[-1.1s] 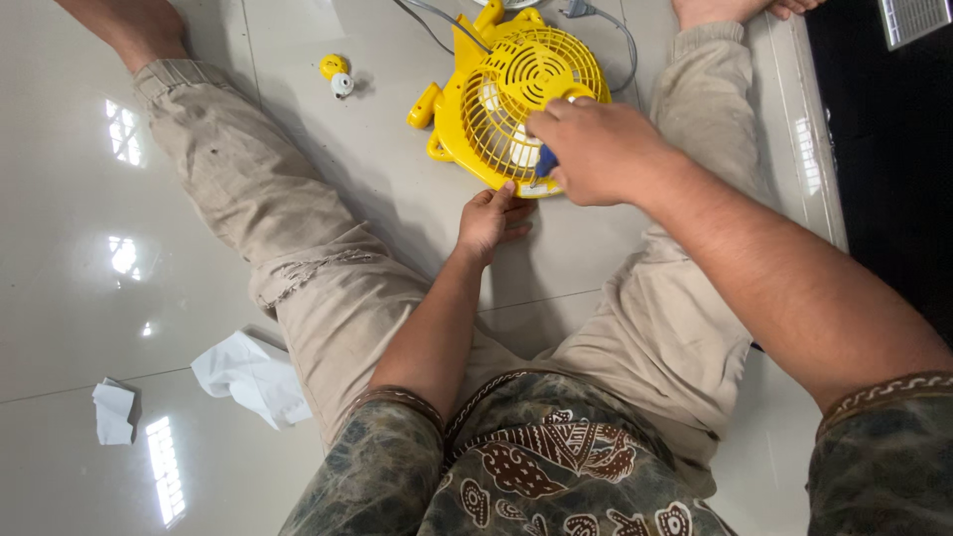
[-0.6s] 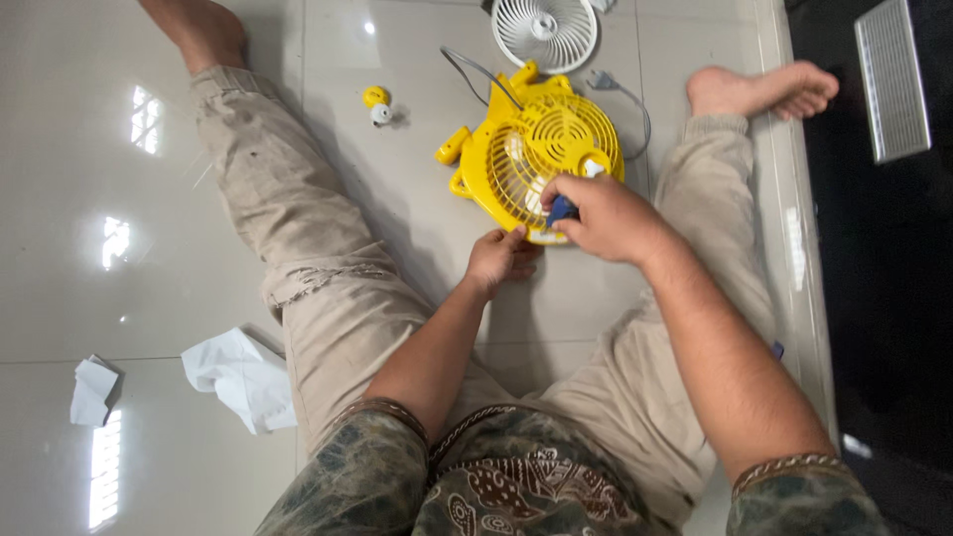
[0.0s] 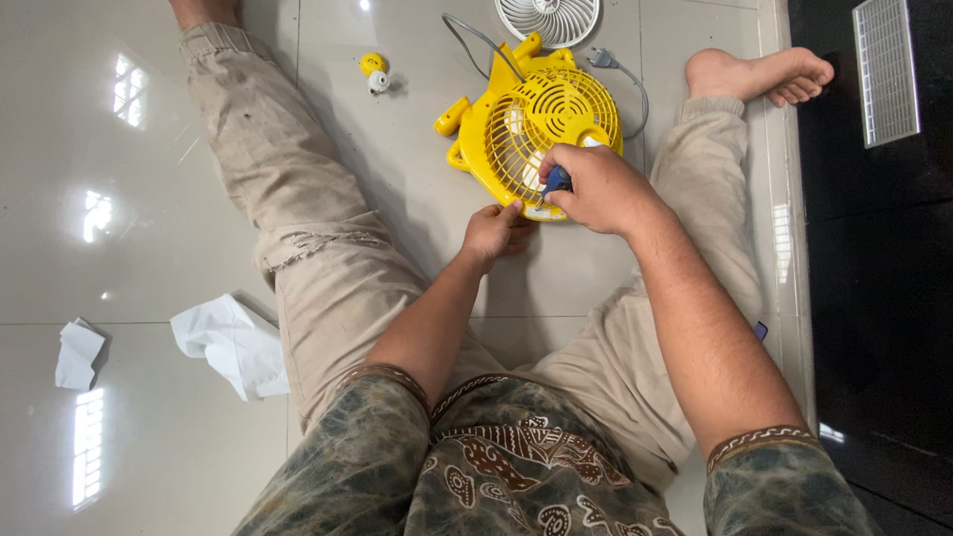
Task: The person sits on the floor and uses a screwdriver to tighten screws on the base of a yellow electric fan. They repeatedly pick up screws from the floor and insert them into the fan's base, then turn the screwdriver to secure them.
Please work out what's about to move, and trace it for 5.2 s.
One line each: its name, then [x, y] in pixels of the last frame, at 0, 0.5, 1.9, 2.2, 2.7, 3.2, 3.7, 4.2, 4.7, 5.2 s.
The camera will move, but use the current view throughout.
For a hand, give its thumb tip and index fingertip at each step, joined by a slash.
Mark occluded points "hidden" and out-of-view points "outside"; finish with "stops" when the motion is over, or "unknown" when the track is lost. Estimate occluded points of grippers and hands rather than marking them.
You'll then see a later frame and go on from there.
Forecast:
yellow electric fan: [533, 134] [541, 143] [565, 147] [575, 137] [578, 172] [580, 169] [579, 189] [581, 194] [534, 188] [541, 165]
blue-handled screwdriver: [554, 183] [749, 128] [666, 195] [660, 194] [676, 199] [679, 198] [686, 202] [666, 214] [645, 208] [638, 208]
grey fan power cord: [451, 25] [451, 25] [451, 25] [451, 25] [524, 161] [493, 151] [491, 110] [519, 100] [469, 177] [465, 166]
left hand: [518, 201]/[525, 214] [517, 208]/[522, 219] [451, 160]/[444, 163] [484, 171]/[481, 149] [523, 251]/[522, 249] [459, 203]/[479, 181] [464, 108]/[470, 111] [471, 100]/[472, 54] [445, 183]/[434, 172] [450, 198]/[451, 184]
right hand: [548, 201]/[548, 176] [719, 144]/[755, 138] [639, 204]/[645, 200] [635, 205]/[638, 201] [647, 208]/[654, 197] [654, 197]/[652, 205] [637, 201]/[649, 202] [628, 203]/[646, 207] [618, 206]/[615, 213] [593, 226]/[612, 220]

